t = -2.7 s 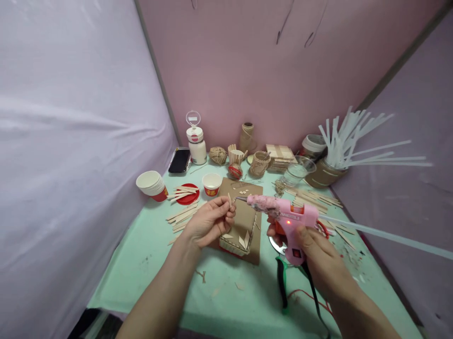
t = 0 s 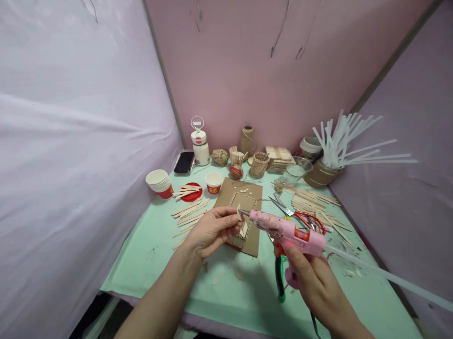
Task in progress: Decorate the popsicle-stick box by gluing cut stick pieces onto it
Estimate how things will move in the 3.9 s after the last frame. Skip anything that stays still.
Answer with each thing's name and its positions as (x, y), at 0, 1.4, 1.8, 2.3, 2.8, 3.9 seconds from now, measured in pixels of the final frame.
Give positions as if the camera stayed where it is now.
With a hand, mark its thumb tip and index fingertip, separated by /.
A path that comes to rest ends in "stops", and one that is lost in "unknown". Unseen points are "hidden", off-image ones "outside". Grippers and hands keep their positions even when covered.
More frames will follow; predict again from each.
pink hot glue gun: (294, 236) hidden (357, 260) (357, 261) (355, 265) (317, 234)
small cut popsicle-stick piece: (239, 213) (237, 195) (237, 195) (237, 194) (236, 196) hidden
left hand: (243, 216)/(238, 215) (235, 198)/(237, 198) (235, 197)/(236, 198) (235, 197)/(234, 200) (236, 196)/(236, 200) (234, 206)/(235, 189)

